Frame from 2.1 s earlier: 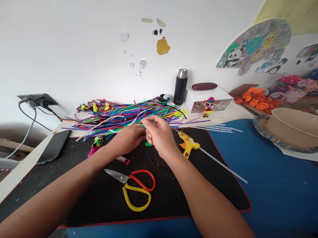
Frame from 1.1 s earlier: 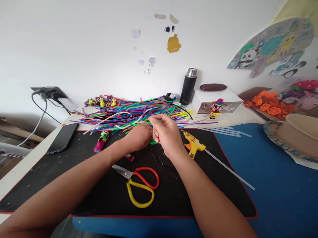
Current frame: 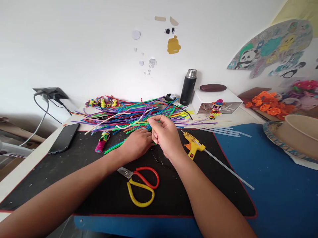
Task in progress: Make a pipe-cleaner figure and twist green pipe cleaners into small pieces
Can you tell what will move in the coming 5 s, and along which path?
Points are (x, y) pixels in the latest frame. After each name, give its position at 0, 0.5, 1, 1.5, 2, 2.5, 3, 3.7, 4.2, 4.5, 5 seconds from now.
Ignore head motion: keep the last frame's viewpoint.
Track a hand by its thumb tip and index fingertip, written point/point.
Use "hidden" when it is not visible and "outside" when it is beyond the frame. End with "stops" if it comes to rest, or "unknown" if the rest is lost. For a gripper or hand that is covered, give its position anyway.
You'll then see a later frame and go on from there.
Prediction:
small green twisted pipe-cleaner piece: hidden hidden hidden hidden hidden (147, 125) (149, 123) (152, 120) stops
left hand: (153, 141)/(152, 144) (149, 143)/(152, 145) (152, 141)/(152, 144) (150, 138)/(150, 140) (152, 136)/(153, 140) (152, 135)/(153, 140) (148, 127)/(147, 127) (150, 120)/(152, 120) (150, 120)/(152, 119) (149, 118)/(151, 120) (148, 117)/(151, 120)

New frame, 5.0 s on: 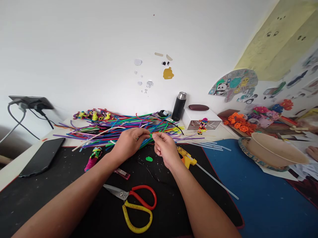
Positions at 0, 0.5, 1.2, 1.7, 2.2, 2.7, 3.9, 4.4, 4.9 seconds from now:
small green twisted pipe-cleaner piece: (149, 159) (149, 159) (151, 147) (150, 138) (150, 138) (148, 139) stops
left hand: (148, 134)/(149, 136) (146, 142)/(146, 142) (148, 149)/(148, 150) (152, 141)/(148, 139) (154, 141)/(148, 139) (151, 144)/(147, 141) (154, 135)/(150, 137) (153, 132)/(148, 134) (154, 134)/(149, 135)

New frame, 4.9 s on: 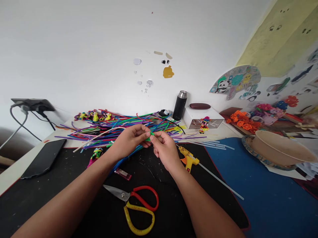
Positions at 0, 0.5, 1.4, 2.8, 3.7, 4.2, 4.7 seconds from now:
small green twisted pipe-cleaner piece: (149, 139) (148, 136) (153, 153) (149, 153) (149, 153) (151, 154) (148, 137)
left hand: (155, 133)/(150, 135) (153, 130)/(147, 133) (150, 151)/(151, 154) (148, 138)/(147, 140) (144, 148)/(148, 149) (146, 152)/(150, 153) (151, 140)/(146, 138)

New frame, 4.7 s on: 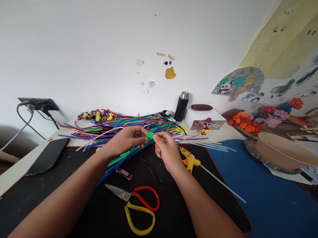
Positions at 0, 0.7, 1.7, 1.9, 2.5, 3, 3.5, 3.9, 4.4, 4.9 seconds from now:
left hand: (152, 140)/(148, 139) (154, 139)/(151, 137) (157, 136)/(152, 137) (156, 135)/(152, 134) (154, 133)/(148, 134) (154, 132)/(148, 131) (156, 132)/(150, 133) stops

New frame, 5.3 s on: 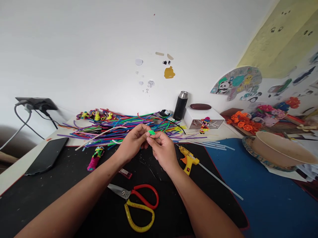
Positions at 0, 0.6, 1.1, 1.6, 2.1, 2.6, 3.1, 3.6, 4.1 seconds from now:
small green twisted pipe-cleaner piece: (152, 136) (151, 137) (153, 137) (153, 138) (154, 137) (154, 136) (154, 136) (150, 149) (150, 153)
left hand: (155, 131)/(150, 133) (155, 130)/(150, 131) (155, 132)/(152, 131) (153, 133)/(152, 131) (156, 130)/(153, 128) (157, 135)/(153, 130) (157, 134)/(153, 133) (146, 146)/(151, 145) (147, 148)/(150, 152)
right hand: (148, 136)/(152, 139) (154, 130)/(153, 136) (156, 129)/(156, 137) (155, 130)/(154, 138) (156, 129)/(156, 137) (156, 129)/(156, 137) (156, 128)/(156, 138) (158, 127)/(156, 136) (153, 131)/(151, 139)

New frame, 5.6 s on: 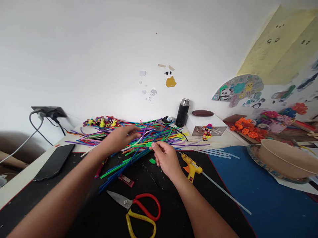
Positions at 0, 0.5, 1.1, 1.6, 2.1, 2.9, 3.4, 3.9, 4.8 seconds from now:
small green twisted pipe-cleaner piece: (149, 144) (142, 150) (134, 158) (130, 163) (129, 166) (127, 169) (126, 171) stops
bunch of red pipe cleaners: hidden (133, 123) (131, 123) (130, 121) (129, 118) (127, 113) (122, 117) (123, 109) (159, 125)
left hand: (140, 134)/(141, 132) (129, 124)/(130, 121) (128, 126)/(127, 126) (128, 124)/(129, 122) unknown
right hand: (152, 143)/(152, 151) (145, 149)/(144, 157) (137, 158)/(137, 166) (132, 165)/(135, 172) (129, 169)/(135, 173) (126, 172)/(132, 174) (126, 174)/(132, 175) (126, 176)/(131, 176) (124, 176)/(130, 178)

